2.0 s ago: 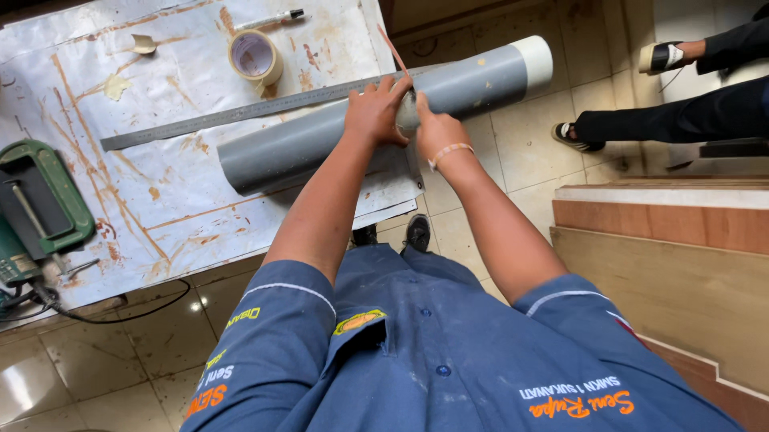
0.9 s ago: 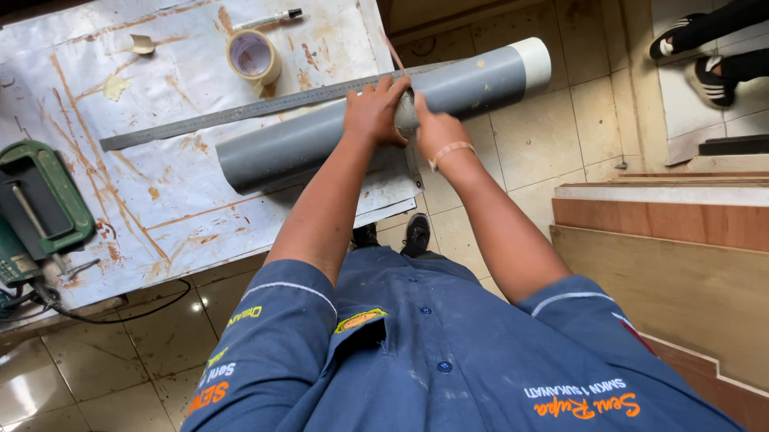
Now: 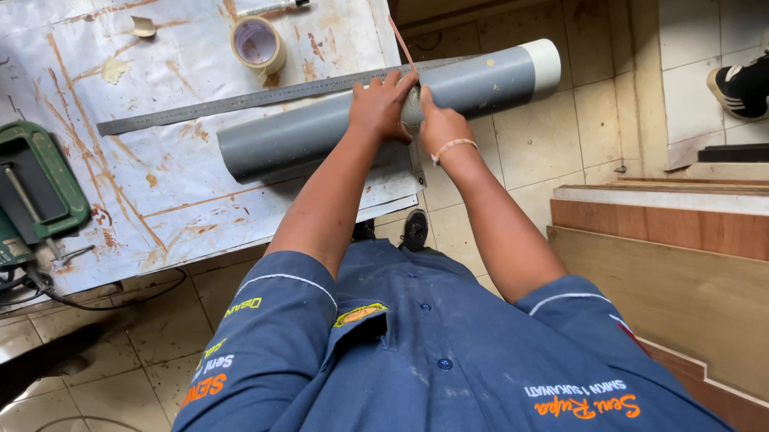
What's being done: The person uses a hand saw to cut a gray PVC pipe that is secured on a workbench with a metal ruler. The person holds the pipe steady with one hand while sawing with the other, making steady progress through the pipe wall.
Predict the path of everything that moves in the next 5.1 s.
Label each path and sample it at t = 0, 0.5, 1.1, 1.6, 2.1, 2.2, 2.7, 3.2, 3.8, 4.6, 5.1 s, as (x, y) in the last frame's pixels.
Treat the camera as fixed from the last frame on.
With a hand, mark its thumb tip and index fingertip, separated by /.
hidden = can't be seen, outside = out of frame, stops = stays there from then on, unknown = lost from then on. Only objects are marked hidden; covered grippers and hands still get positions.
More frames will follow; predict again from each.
orange hand saw blade: (411, 62) (413, 73) (417, 91) (416, 79) (418, 82) (410, 66) (409, 65) (409, 65) (413, 77) (411, 69) (414, 77)
right hand: (429, 123)/(424, 88) (435, 138)/(427, 100) (435, 156)/(431, 121) (435, 146)/(429, 110) (437, 151)/(433, 115) (425, 129)/(422, 92) (422, 125)/(421, 89) (423, 125)/(421, 89) (426, 135)/(424, 97) (424, 130)/(422, 93) (425, 140)/(426, 103)

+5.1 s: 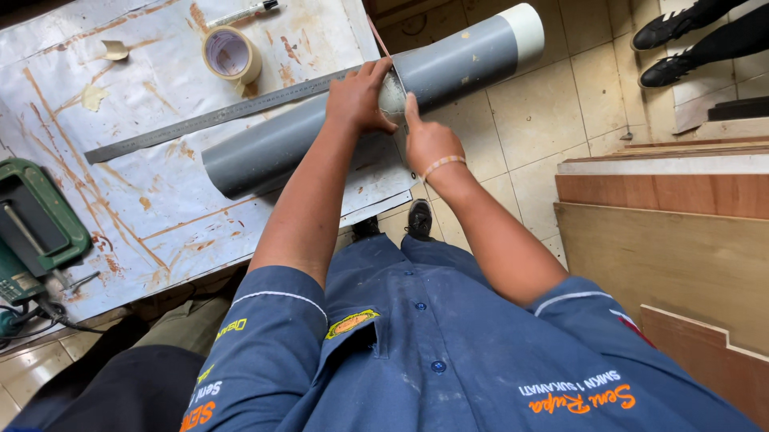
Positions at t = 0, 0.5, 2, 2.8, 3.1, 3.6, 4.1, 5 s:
orange hand saw blade: (394, 70) (397, 69) (391, 54) (393, 60) (390, 57) (391, 62) (384, 51) (382, 45)
right hand: (413, 135)/(410, 96) (415, 133)/(412, 95) (409, 123)/(405, 83) (414, 135)/(410, 95) (412, 128)/(408, 88) (410, 133)/(405, 97) (405, 120)/(402, 85) (407, 112)/(400, 74)

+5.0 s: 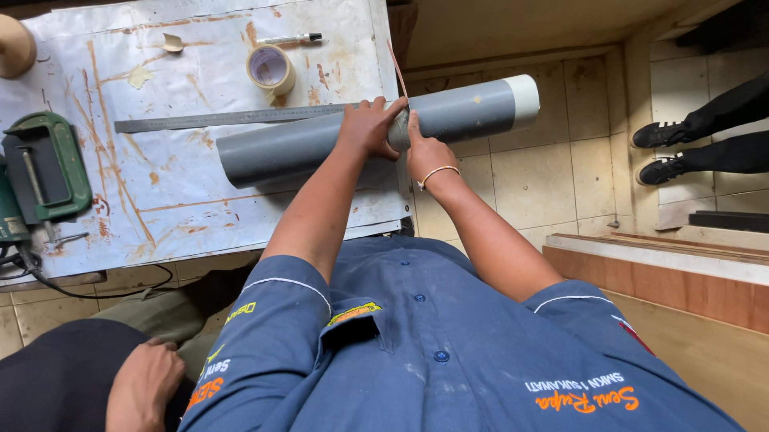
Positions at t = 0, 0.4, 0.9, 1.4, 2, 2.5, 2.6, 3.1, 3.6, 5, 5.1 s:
gray PVC pipe: (383, 131) (382, 122) (379, 120) (388, 148) (391, 154) stops
orange hand saw blade: (404, 88) (402, 76) (395, 72) (406, 102) (410, 119) (413, 122) (411, 120) (410, 114) (408, 112) (412, 122) (409, 113)
left hand: (395, 156)/(404, 103) (395, 148)/(401, 94) (393, 147)/(401, 91) (395, 174)/(409, 120) (399, 180)/(412, 126) (395, 185)/(417, 133) (397, 185)/(411, 133) stops
right hand: (414, 148)/(414, 115) (411, 135)/(412, 104) (410, 127)/(408, 98) (419, 162)/(416, 131) (424, 181)/(422, 149) (427, 182)/(426, 151) (421, 182)/(421, 150) (421, 171)/(419, 140) (419, 167)/(418, 137) (420, 179)/(419, 148) (418, 167)/(417, 138)

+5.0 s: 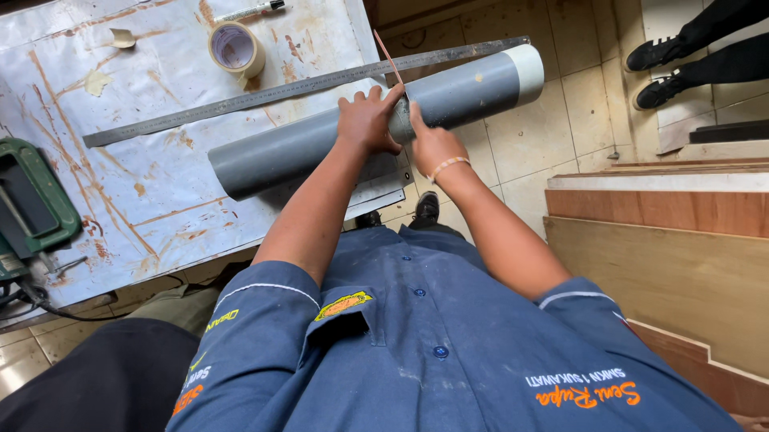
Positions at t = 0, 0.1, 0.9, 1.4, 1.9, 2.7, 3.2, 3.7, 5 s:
orange hand saw blade: (400, 79) (396, 70) (405, 89) (403, 78) (402, 76) (411, 95) (408, 88) (407, 85) (413, 105)
right hand: (419, 141)/(412, 108) (415, 128)/(408, 96) (425, 152)/(418, 118) (420, 142)/(414, 104) (417, 141)/(413, 103) (429, 167)/(424, 127) (427, 158)/(421, 117) (424, 152)/(419, 114) (435, 177)/(427, 136)

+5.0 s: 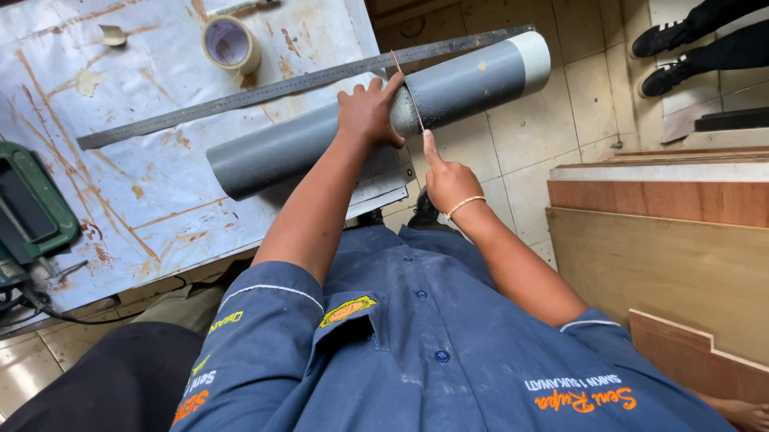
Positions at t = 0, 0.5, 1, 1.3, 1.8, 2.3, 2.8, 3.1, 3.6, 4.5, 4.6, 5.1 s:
orange hand saw blade: (412, 102) (404, 92) (402, 77) (412, 101) (411, 99) (405, 83) (403, 76) (414, 103) (406, 84) (475, 33) (508, 56) (419, 69)
right hand: (436, 175)/(427, 133) (427, 160)/(416, 120) (422, 138)/(415, 103) (438, 173)/(428, 132) (435, 171)/(426, 129) (430, 152)/(421, 113) (426, 148)/(419, 107) (436, 177)/(428, 135) (432, 159)/(423, 116) (454, 71)/(444, 74) (499, 60)/(487, 49) (434, 135)/(433, 99)

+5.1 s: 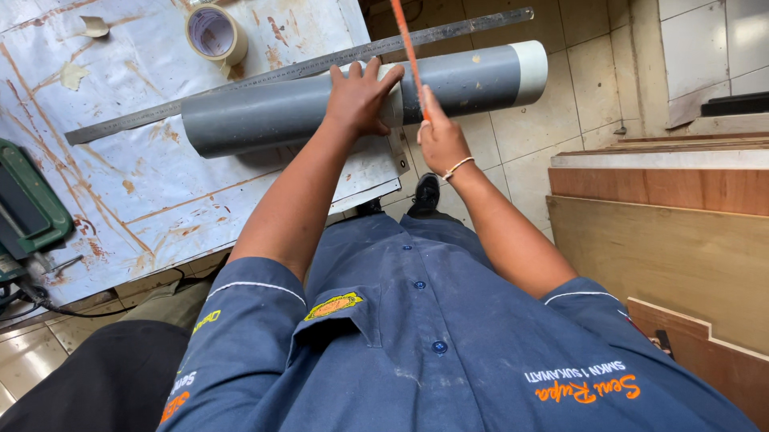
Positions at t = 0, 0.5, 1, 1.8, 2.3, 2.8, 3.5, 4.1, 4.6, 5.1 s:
orange hand saw blade: (411, 54) (394, 55) (390, 51) (392, 57) (391, 49) (388, 49) (388, 56) (388, 50) (388, 48) (393, 58)
right hand: (428, 123)/(426, 85) (421, 124)/(411, 85) (417, 120)/(406, 80) (417, 126)/(406, 85) (414, 122)/(406, 80) (414, 120)/(405, 78) (412, 130)/(402, 92) (409, 123)/(402, 82) (412, 124)/(403, 82) (416, 136)/(409, 94)

